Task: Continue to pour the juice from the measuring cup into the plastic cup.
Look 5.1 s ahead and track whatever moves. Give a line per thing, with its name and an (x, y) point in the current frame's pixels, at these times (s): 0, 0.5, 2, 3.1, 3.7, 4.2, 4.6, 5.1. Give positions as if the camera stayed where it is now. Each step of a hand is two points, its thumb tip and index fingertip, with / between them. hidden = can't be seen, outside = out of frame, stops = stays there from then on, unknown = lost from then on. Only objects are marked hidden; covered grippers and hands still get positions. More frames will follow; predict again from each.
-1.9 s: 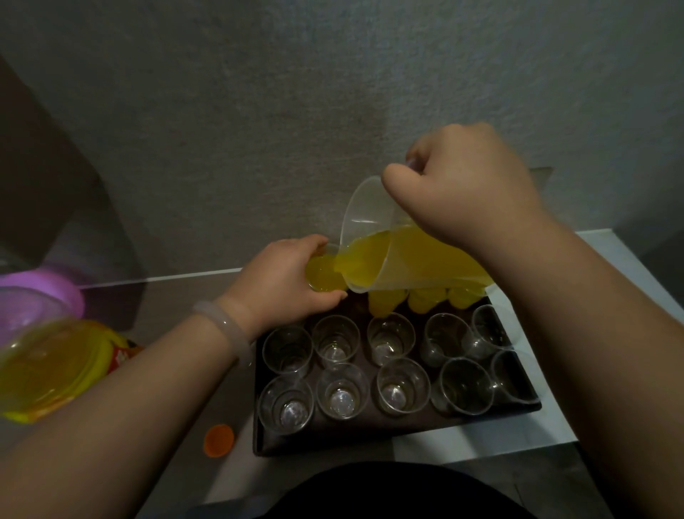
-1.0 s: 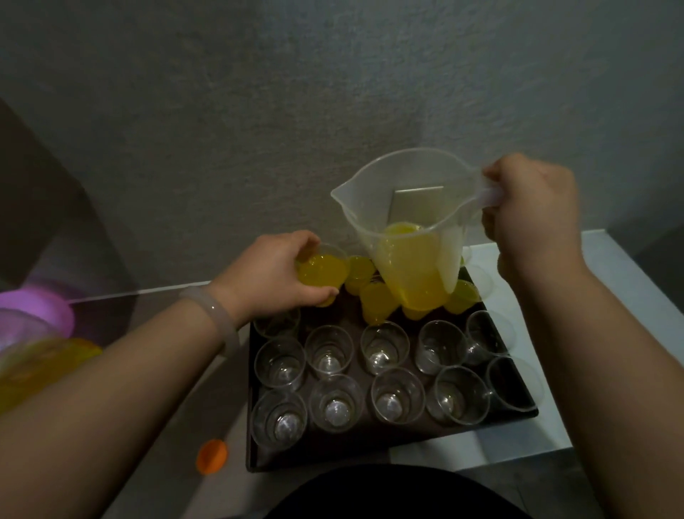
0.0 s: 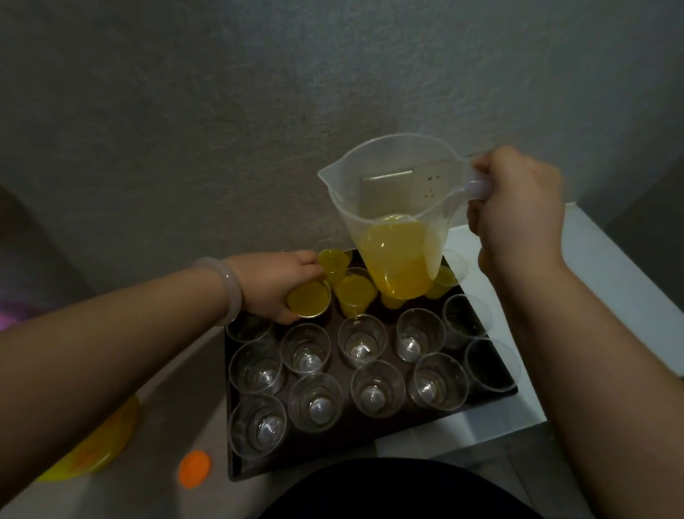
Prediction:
clear plastic measuring jug: (398, 214) (375, 228) (313, 234) (312, 230) (274, 260) (258, 262) (257, 265) (253, 269)
small clear plastic cup: (309, 297) (306, 303) (295, 311) stops
small clear plastic cup: (249, 326) (249, 326) (254, 319) (236, 304) (212, 285) (213, 288) (216, 291) (217, 294)
left hand: (304, 315)/(330, 272) (294, 317)/(329, 282) (274, 322)/(230, 311) (254, 303)/(219, 297) (237, 304)/(221, 235) (239, 307)/(224, 247) (239, 309)/(224, 253) (240, 314)/(223, 257)
right hand: (475, 154)/(473, 186) (452, 181)/(447, 212) (381, 186)/(381, 212) (378, 174)/(376, 204) (275, 182)/(313, 209) (238, 179)/(270, 209) (226, 179)/(262, 205) (218, 181)/(256, 207)

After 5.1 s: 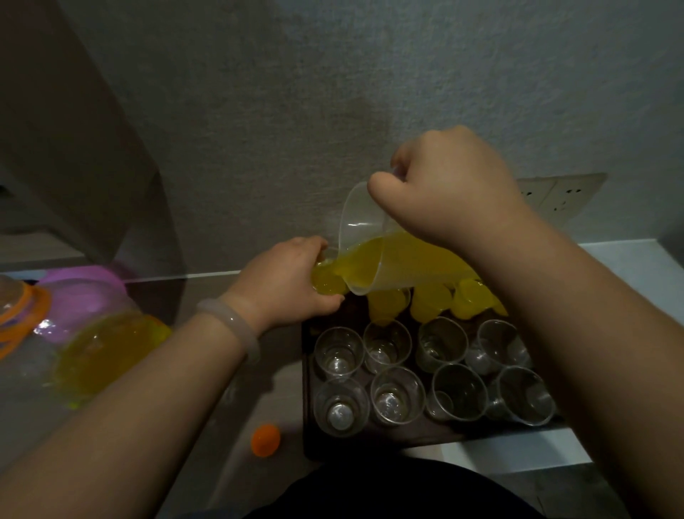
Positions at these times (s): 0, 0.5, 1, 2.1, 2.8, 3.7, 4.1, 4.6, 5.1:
clear plastic measuring jug: (398, 250) (396, 249) (410, 236) (418, 230) (417, 234) (428, 251) (432, 248) (424, 244) (421, 257)
small clear plastic cup: (328, 274) (325, 275) (329, 274) (348, 295) (347, 298) (356, 321) stops
small clear plastic cup: (339, 352) (339, 352) (339, 352) (339, 352) (339, 352) (343, 351) (341, 348) (325, 322) (322, 279)
left hand: (345, 296)/(330, 242) (344, 292)/(330, 243) (338, 296)/(326, 248) (333, 319)/(355, 274) (329, 314)/(357, 269) (342, 370)/(366, 313) (336, 367)/(364, 314) (323, 327)/(336, 280) (337, 304)/(336, 242)
right hand: (379, 167)/(415, 193) (385, 167)/(417, 196) (454, 163)/(478, 200) (483, 173)/(480, 203) (480, 176)/(487, 212) (498, 191)/(499, 227) (502, 189)/(508, 224) (492, 185)/(500, 220) (439, 177)/(475, 203)

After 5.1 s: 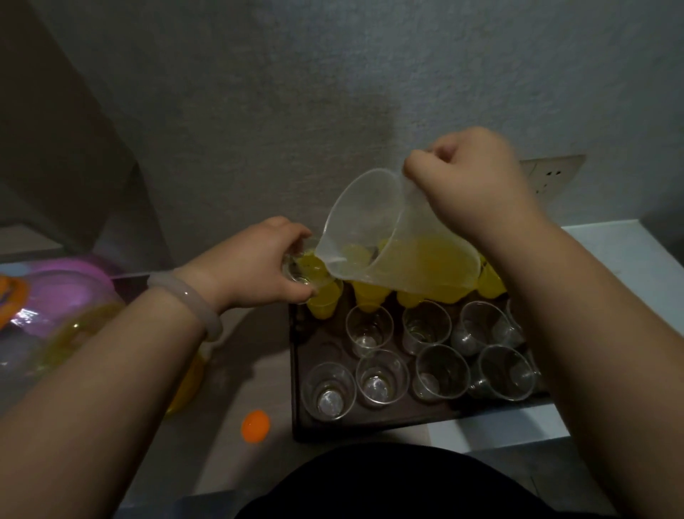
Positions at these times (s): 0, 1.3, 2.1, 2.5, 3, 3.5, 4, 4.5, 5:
clear plastic measuring jug: (395, 238) (370, 250) (362, 249) (369, 245) (391, 233) (406, 220) (404, 222) (398, 226) (390, 231)
small clear plastic cup: (305, 265) (312, 272) (308, 272) (306, 273) (303, 286) (316, 304) (318, 318) (316, 326) (319, 335)
left hand: (318, 289)/(317, 228) (327, 296)/(323, 243) (323, 297)/(317, 246) (322, 296)/(315, 246) (312, 304)/(306, 252) (324, 333)/(325, 274) (321, 349)/(331, 283) (316, 349)/(332, 297) (317, 357)/(337, 302)
right hand: (410, 157)/(444, 181) (339, 172)/(382, 192) (334, 166)/(377, 184) (352, 159)/(397, 182) (444, 168)/(462, 205) (471, 159)/(480, 198) (466, 163)/(473, 199) (462, 170)/(474, 208) (453, 175)/(465, 214)

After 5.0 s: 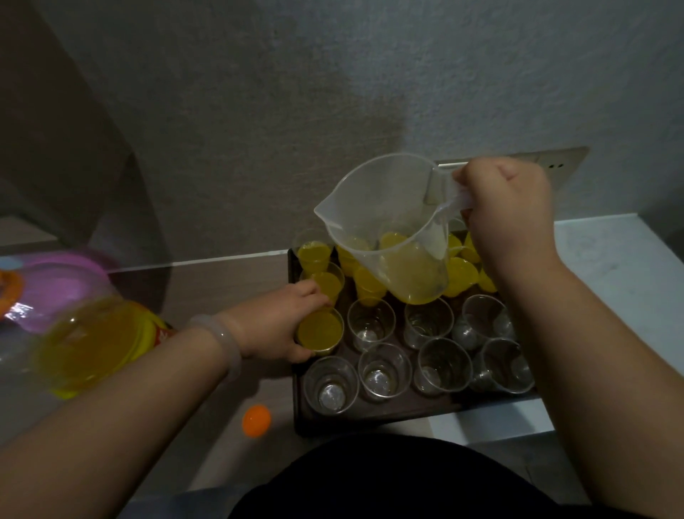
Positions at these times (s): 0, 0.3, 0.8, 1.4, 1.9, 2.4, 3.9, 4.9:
clear plastic measuring jug: (393, 224) (389, 227) (396, 227) (427, 217) (447, 217) (448, 217) (454, 240) (426, 246)
small clear plastic cup: (371, 322) (371, 322) (371, 322) (371, 322) (371, 322) (371, 323) (359, 290) (360, 279)
left hand: (318, 351)/(338, 296) (317, 350)/(339, 294) (317, 350)/(338, 294) (345, 312)/(346, 281) (362, 336)/(392, 287) (370, 342)/(396, 293) (371, 309)/(371, 239) (375, 303)/(370, 237)
right hand: (458, 166)/(470, 207) (455, 172)/(471, 210) (465, 172)/(472, 211) (505, 169)/(507, 210) (525, 169)/(521, 209) (523, 168)/(523, 206) (479, 167)/(492, 186) (403, 168)/(426, 174)

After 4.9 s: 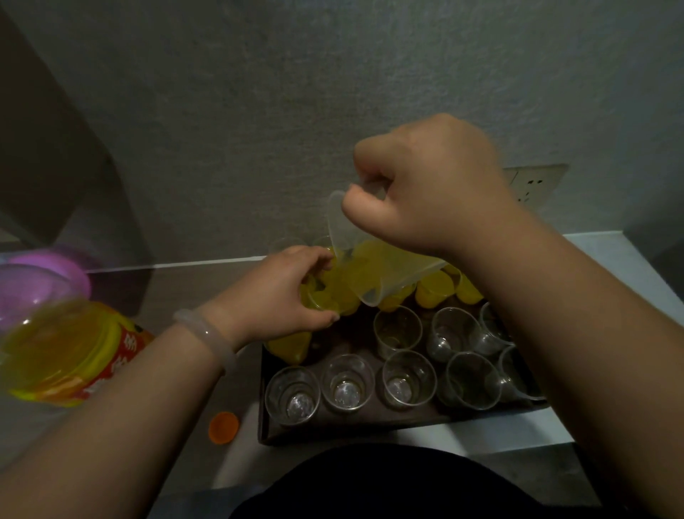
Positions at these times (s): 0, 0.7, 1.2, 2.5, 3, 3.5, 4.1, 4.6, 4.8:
clear plastic measuring jug: (376, 260) (365, 268) (362, 271) (443, 246) (430, 240) (420, 242) (407, 246) (342, 228) (298, 227)
small clear plastic cup: (326, 289) (326, 291) (328, 295) (347, 313) (346, 324) (342, 332) stops
left hand: (339, 313)/(339, 247) (338, 314)/(334, 261) (336, 317)/(337, 261) (348, 335)/(376, 279) (340, 337)/(376, 293) (340, 342)/(374, 299) (340, 343)/(375, 292) (295, 295)/(303, 277) (265, 295)/(276, 285)
right hand: (353, 182)/(377, 189) (334, 193)/(365, 198) (334, 198)/(366, 203) (529, 194)/(523, 223) (513, 194)/(505, 222) (500, 193)/(500, 220) (489, 197)/(481, 224) (430, 180)/(419, 216) (381, 181)/(376, 216)

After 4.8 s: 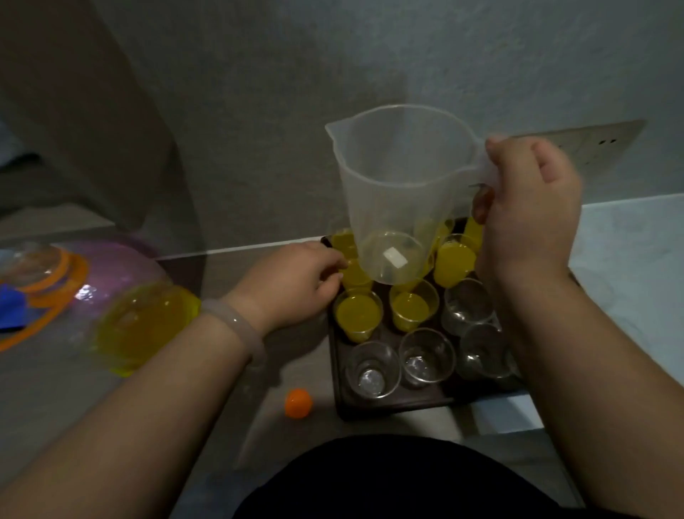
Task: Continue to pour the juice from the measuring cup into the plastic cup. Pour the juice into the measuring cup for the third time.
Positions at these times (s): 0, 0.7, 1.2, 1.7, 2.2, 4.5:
clear plastic measuring jug: (400, 193) (298, 189) (241, 260) (239, 271) (200, 277) (200, 277)
large juice bottle with orange handle: (126, 316) (126, 316) (126, 316) (126, 316) (126, 316) (181, 323)
left hand: (342, 271)/(349, 261) (310, 307)/(304, 311) (271, 384)/(279, 374) (234, 400)/(248, 389) (217, 401)/(236, 381) (179, 408)/(136, 309)
right hand: (493, 137)/(493, 174) (363, 153)/(356, 166) (288, 237)/(283, 241) (276, 263)/(280, 263) (236, 276)/(268, 251) (122, 362)/(105, 319)

